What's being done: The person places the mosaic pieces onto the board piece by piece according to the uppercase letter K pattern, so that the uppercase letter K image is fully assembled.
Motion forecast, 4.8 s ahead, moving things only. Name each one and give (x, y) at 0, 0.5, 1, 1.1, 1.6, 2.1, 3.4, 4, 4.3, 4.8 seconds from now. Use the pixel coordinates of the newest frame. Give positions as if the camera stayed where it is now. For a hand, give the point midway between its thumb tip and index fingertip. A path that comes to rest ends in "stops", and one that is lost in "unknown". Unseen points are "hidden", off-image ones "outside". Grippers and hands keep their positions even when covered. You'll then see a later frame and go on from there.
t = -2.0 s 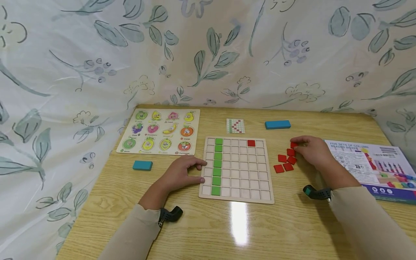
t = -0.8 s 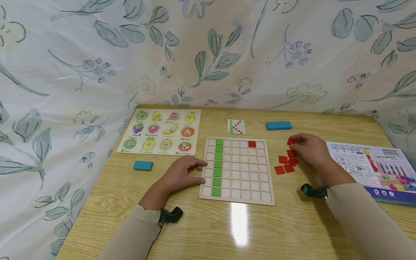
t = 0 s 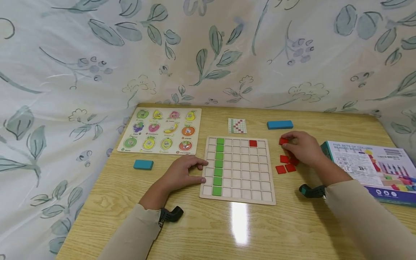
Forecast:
red square mosaic tile: (283, 141) (271, 142) (261, 144) (258, 144) (250, 148) (246, 149) stops
right hand: (285, 141) (272, 142) (261, 144) (259, 144) (250, 148) (247, 150) (246, 149) (257, 146) (266, 146) (283, 146)

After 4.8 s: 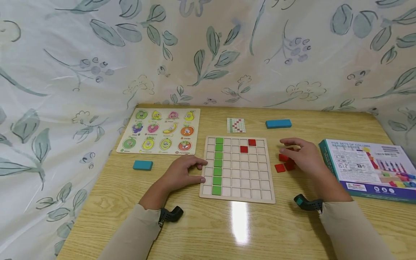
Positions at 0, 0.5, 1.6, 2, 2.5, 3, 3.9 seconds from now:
red square mosaic tile: (290, 151) (290, 151) (289, 146) (289, 145) (287, 145) (283, 144) (267, 144)
right hand: (282, 145) (292, 147) (293, 146) (293, 146) (290, 146) (286, 144) (270, 145)

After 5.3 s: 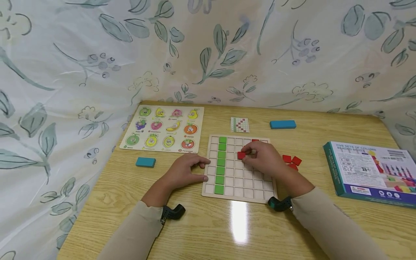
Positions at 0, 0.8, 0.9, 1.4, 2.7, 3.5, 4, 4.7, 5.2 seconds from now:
right hand: (244, 156) (241, 157) (241, 157) (241, 157) (273, 158) (298, 160) (303, 159) stops

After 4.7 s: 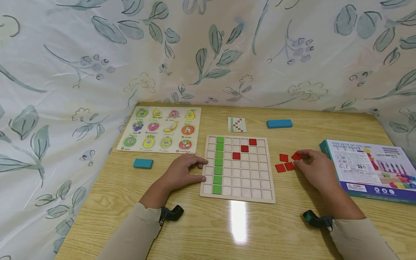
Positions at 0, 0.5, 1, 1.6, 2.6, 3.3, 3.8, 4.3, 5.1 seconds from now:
red square mosaic tile: (296, 157) (296, 157) (290, 157) (273, 159) (251, 164) (238, 164) (230, 164) stops
right hand: (300, 157) (299, 157) (292, 156) (274, 160) (251, 164) (238, 165) (231, 165) stops

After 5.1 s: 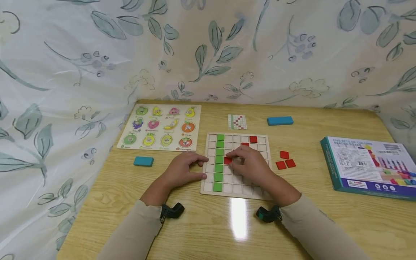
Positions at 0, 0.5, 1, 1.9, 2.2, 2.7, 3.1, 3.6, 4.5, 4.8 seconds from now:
red square mosaic tile: (290, 163) (290, 163) (290, 164) (290, 164) (293, 166) (297, 167) (297, 168) (294, 169) (279, 169) (270, 170)
right hand: (230, 161) (240, 164) (258, 166) (290, 164) (294, 165) (297, 168) (298, 169) (296, 169) (281, 170) (272, 171)

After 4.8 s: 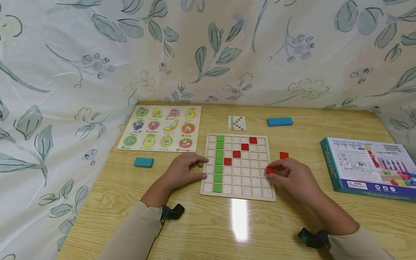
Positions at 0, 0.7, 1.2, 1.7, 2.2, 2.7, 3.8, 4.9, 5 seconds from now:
red square mosaic tile: (270, 170) (248, 171) (237, 172) stops
right hand: (272, 172) (249, 173) (238, 174) (237, 175) (238, 174) (238, 175) (258, 172) (280, 168) (281, 168)

